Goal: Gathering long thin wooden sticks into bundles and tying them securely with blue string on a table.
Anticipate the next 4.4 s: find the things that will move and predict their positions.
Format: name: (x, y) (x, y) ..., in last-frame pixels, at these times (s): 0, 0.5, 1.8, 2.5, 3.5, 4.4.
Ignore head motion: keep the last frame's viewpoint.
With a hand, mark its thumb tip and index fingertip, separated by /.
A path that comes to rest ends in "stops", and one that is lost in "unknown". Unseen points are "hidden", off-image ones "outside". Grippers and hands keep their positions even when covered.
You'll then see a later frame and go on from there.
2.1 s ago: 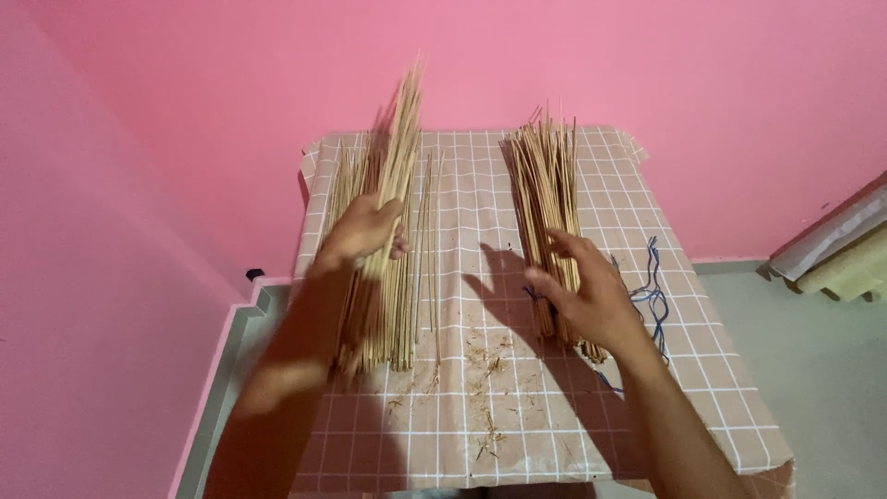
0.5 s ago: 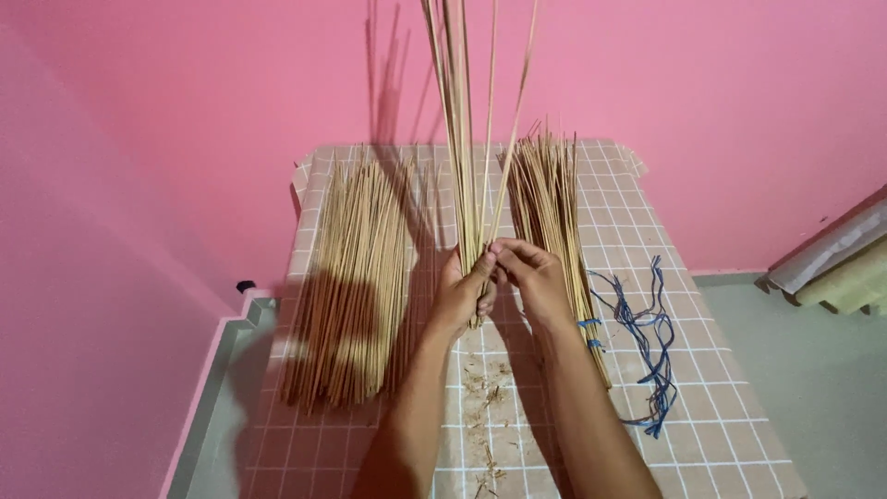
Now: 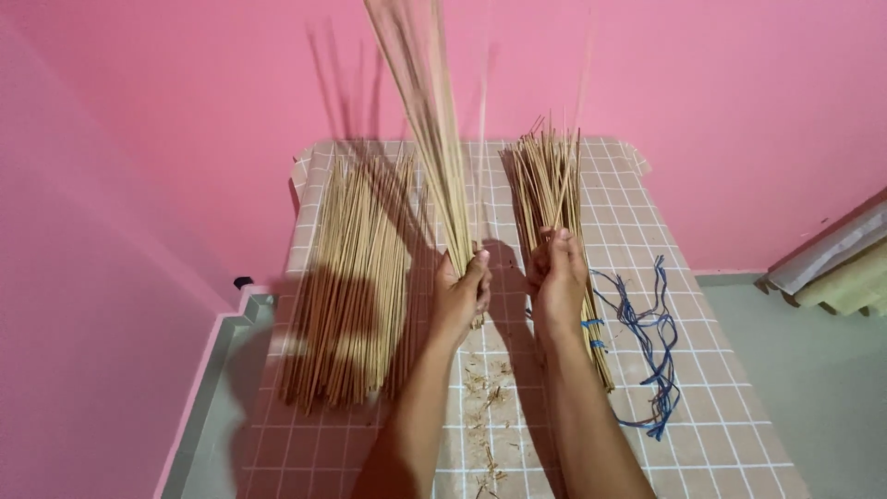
bundle of thin wooden sticks: (441, 152) (469, 163) (460, 168) (494, 170) (489, 177) (486, 185)
left hand: (484, 256)/(488, 256) (503, 272)/(499, 268) (496, 270)/(502, 271) (509, 278)/(502, 270) (500, 273)/(502, 273) (486, 266)/(497, 271)
right hand: (563, 234)/(541, 236) (527, 246)/(507, 249) (505, 254)/(490, 261) (504, 252)/(498, 262) (509, 257)/(501, 269) (535, 245)/(519, 261)

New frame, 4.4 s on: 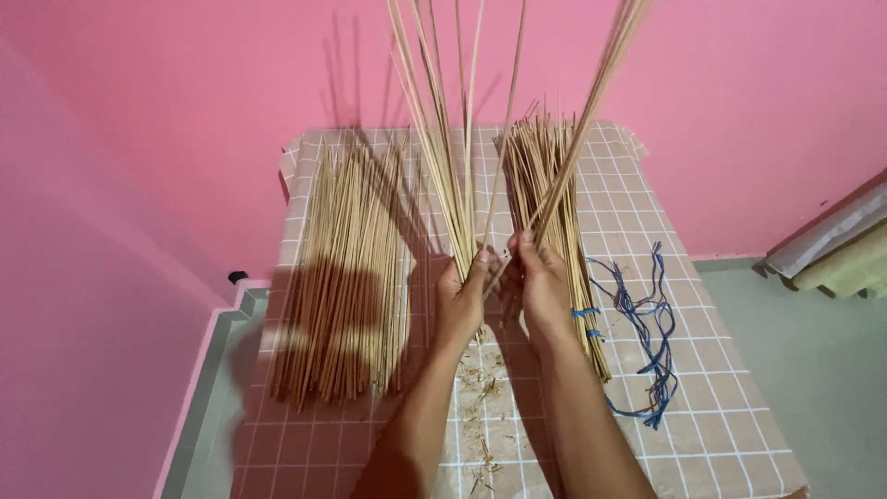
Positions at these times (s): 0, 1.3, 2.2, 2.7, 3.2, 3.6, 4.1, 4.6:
bundle of thin wooden sticks: (478, 173) (497, 177) (508, 179) (544, 182) (545, 175) (591, 173) (547, 169) (630, 172)
left hand: (480, 256)/(491, 261) (493, 263)/(489, 261) (485, 262)/(493, 266) (496, 266)/(493, 256) (488, 262)/(500, 263) (486, 263)/(481, 260) (500, 271)/(493, 255) (474, 254)/(479, 259)
right hand: (529, 235)/(513, 251) (506, 250)/(494, 250) (512, 245)/(502, 248) (521, 240)/(511, 247) (512, 244)/(506, 264) (544, 233)/(530, 242) (505, 252)/(499, 248) (557, 232)/(543, 254)

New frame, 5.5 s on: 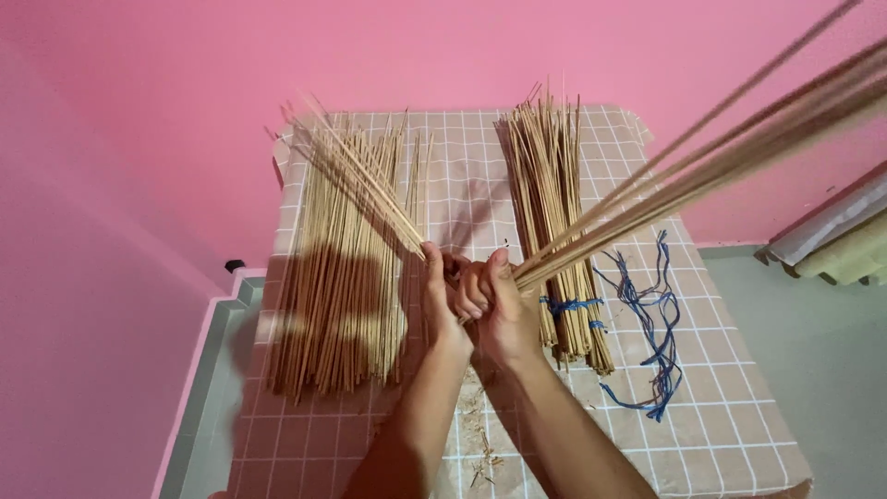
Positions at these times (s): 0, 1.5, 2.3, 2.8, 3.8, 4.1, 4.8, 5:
bundle of thin wooden sticks: (665, 187) (554, 153) (565, 151) (581, 152) (569, 155) (624, 151) (646, 150) (650, 157)
left hand: (426, 248)/(458, 272) (486, 252)/(481, 234) (490, 255)/(488, 245) (497, 257)/(502, 251) (490, 254)/(498, 263) (472, 248)/(488, 256) (474, 249)/(488, 253) (494, 258)/(502, 262)
right hand: (505, 254)/(495, 294) (498, 238)/(489, 243) (513, 233)/(500, 237) (510, 233)/(504, 231) (514, 234)/(500, 242) (547, 219)/(529, 229) (558, 218)/(536, 231) (549, 223)/(534, 219)

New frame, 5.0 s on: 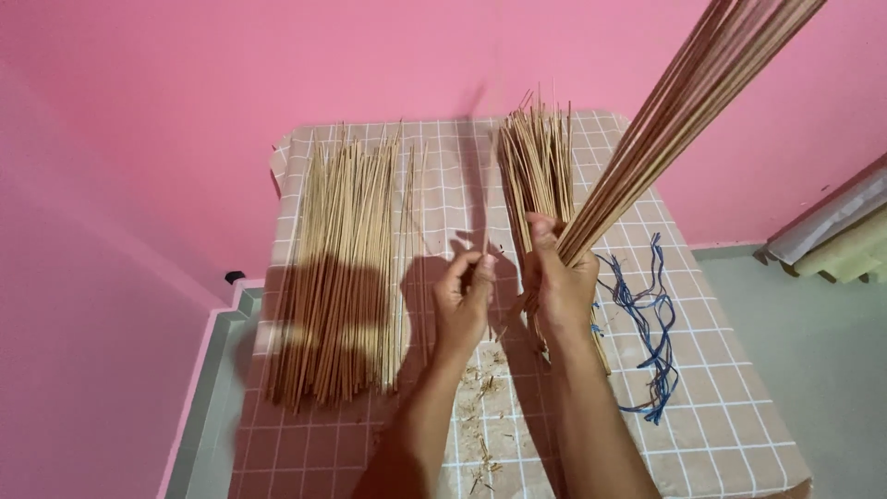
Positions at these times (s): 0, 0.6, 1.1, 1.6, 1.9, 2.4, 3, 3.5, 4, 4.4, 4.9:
bundle of thin wooden sticks: (638, 159) (622, 151) (578, 143) (586, 139) (627, 140) (589, 143) (561, 143) (629, 146) (579, 145) (601, 147) (643, 149)
small bunch of thin wooden sticks: hidden (415, 251) (411, 253) (406, 214) (420, 163) (441, 172) (454, 184) (466, 178) (480, 250) hidden hidden
single thin wooden stick: hidden hidden hidden hidden hidden hidden hidden hidden hidden (461, 168) (417, 201)
left hand: (488, 262)/(497, 266) (433, 266)/(416, 258) (411, 268)/(398, 250) (405, 240)/(402, 237) (429, 222)/(439, 210) (449, 243)/(460, 240) (471, 256)/(480, 247) (467, 255)/(477, 247) (479, 264)/(483, 267) (470, 258)/(480, 255) (419, 253)/(418, 260)
right hand: (540, 226)/(527, 223) (496, 240)/(502, 273) (485, 247)/(489, 277) (494, 240)/(494, 277) (518, 231)/(518, 274) (508, 230)/(507, 266) (486, 242)/(477, 244) (527, 229)/(510, 242) (499, 236)/(490, 241) (516, 231)/(502, 232) (511, 232)/(500, 248)

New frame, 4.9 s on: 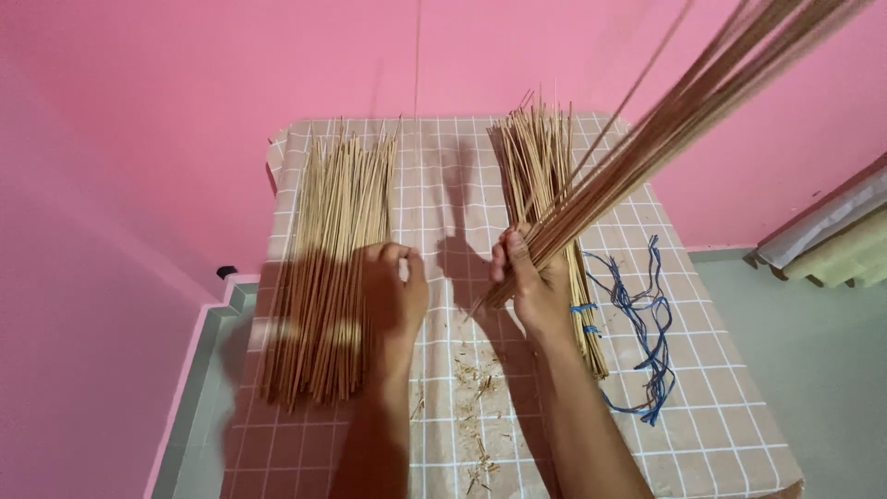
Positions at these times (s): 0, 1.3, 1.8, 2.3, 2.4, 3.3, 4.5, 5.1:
bundle of thin wooden sticks: (644, 155) (532, 153) (445, 147) (397, 141) (407, 146) (297, 214) (407, 301) (399, 300)
piece of blue string: hidden hidden hidden hidden hidden hidden (600, 288) (543, 316)
single thin wooden stick: (414, 201) (418, 258) stops
left hand: (416, 254)/(414, 261) (553, 195)/(541, 195) (494, 162)/(478, 217) (465, 168)/(463, 210) (489, 190)/(472, 228) (328, 212)/(284, 231) (500, 330)/(541, 253) (489, 307)/(512, 299)
right hand: (509, 235)/(498, 251) (466, 273)/(457, 259) (451, 304)/(492, 277) (458, 285)/(450, 288) (460, 288)/(452, 288) (492, 295)/(495, 308) (622, 294)/(612, 288) (562, 329)/(586, 322)

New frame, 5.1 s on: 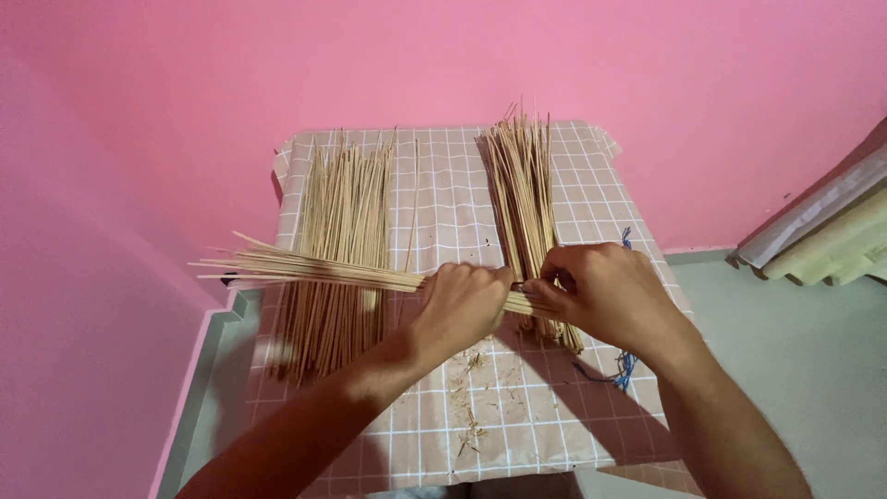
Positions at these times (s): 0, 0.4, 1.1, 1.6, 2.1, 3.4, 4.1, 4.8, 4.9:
bundle of thin wooden sticks: (395, 280) (348, 274) (331, 271) (329, 262) (531, 244) (466, 274) (468, 284) stops
piece of blue string: (520, 286) (498, 293) (494, 300) (504, 294) (565, 273) (498, 320) (494, 338) (490, 346) (488, 346)
left hand: (475, 283)/(495, 277) (461, 280)/(461, 286) (461, 293)/(454, 296) (465, 284)/(459, 292) (563, 287)/(575, 260) (495, 313)/(506, 265) (488, 322)/(488, 322) (488, 334)/(487, 330) (493, 334)/(490, 331)
right hand: (533, 289)/(554, 284) (532, 351)/(539, 352) (513, 357)/(507, 355) (524, 296)/(521, 301) (600, 279)/(591, 271) (517, 323)/(504, 304) (509, 332)/(502, 321) (507, 345)/(501, 335) (505, 342)/(498, 328)

